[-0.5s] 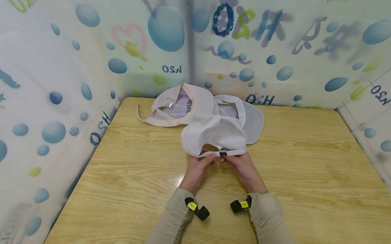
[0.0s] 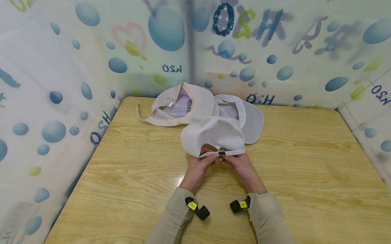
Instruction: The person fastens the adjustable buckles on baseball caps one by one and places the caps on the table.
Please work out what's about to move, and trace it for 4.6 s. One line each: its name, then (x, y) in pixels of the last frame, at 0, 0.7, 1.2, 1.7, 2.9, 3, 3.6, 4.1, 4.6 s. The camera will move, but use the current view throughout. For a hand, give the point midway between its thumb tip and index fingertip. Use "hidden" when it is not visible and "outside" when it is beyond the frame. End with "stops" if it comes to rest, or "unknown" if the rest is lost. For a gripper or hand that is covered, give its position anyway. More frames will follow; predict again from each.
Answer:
white baseball cap: (213, 136) (213, 135) (213, 135) (213, 135) (215, 133) (215, 133) (214, 133) (215, 133) (223, 139)
left hand: (213, 154) (212, 153) (212, 153) (212, 153) (210, 151) (208, 150) (200, 148) stops
right hand: (219, 151) (218, 153) (219, 152) (220, 153) (221, 149) (222, 149) (224, 146) (230, 141) (243, 136)

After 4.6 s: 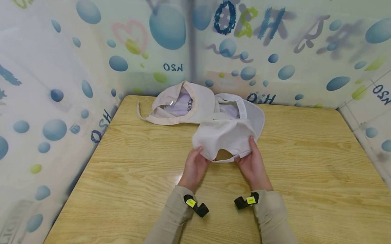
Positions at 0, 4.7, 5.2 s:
white baseball cap: (224, 138) (305, 145) (305, 143)
left hand: (202, 145) (273, 145) (276, 148)

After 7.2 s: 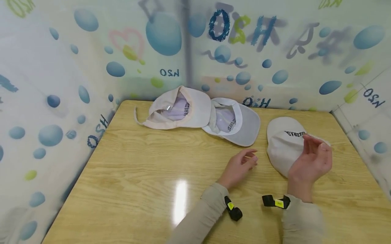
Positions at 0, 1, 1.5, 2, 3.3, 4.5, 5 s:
pale pink baseball cap: (179, 108) (179, 108) (179, 108) (179, 108) (173, 113) (192, 109) (210, 108)
left hand: (253, 154) (202, 136) (191, 130) (185, 126) (173, 127) (178, 129) (193, 131)
right hand: (316, 142) (248, 135) (243, 136) (242, 135) (240, 135) (236, 134) (232, 136)

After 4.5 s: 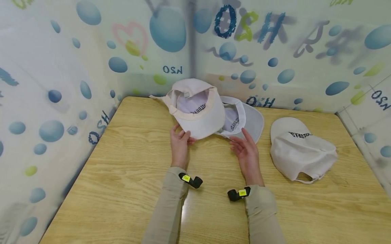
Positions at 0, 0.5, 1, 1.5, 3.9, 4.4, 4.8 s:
pale pink baseball cap: (195, 107) (213, 107) (217, 102) (216, 103) (220, 134) stops
left hand: (181, 127) (195, 130) (197, 132) (195, 133) (192, 131) (195, 130) (194, 137)

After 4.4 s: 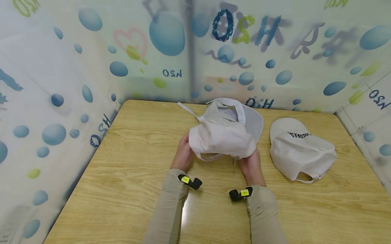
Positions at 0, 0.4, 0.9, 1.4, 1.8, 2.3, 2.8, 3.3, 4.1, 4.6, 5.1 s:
pale pink baseball cap: (222, 135) (220, 132) (219, 132) (218, 135) (219, 136) (220, 132) (223, 130) (221, 132) (216, 137) (213, 131) (214, 129)
left hand: (195, 131) (194, 138) (194, 141) (205, 151) (209, 157) unknown

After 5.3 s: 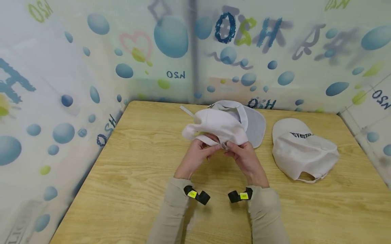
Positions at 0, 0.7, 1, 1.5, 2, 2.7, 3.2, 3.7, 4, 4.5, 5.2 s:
left hand: (216, 146) (202, 140) (201, 138) (202, 137) (212, 144) (209, 152) (211, 151) (214, 146) (216, 147) (212, 146) (212, 148)

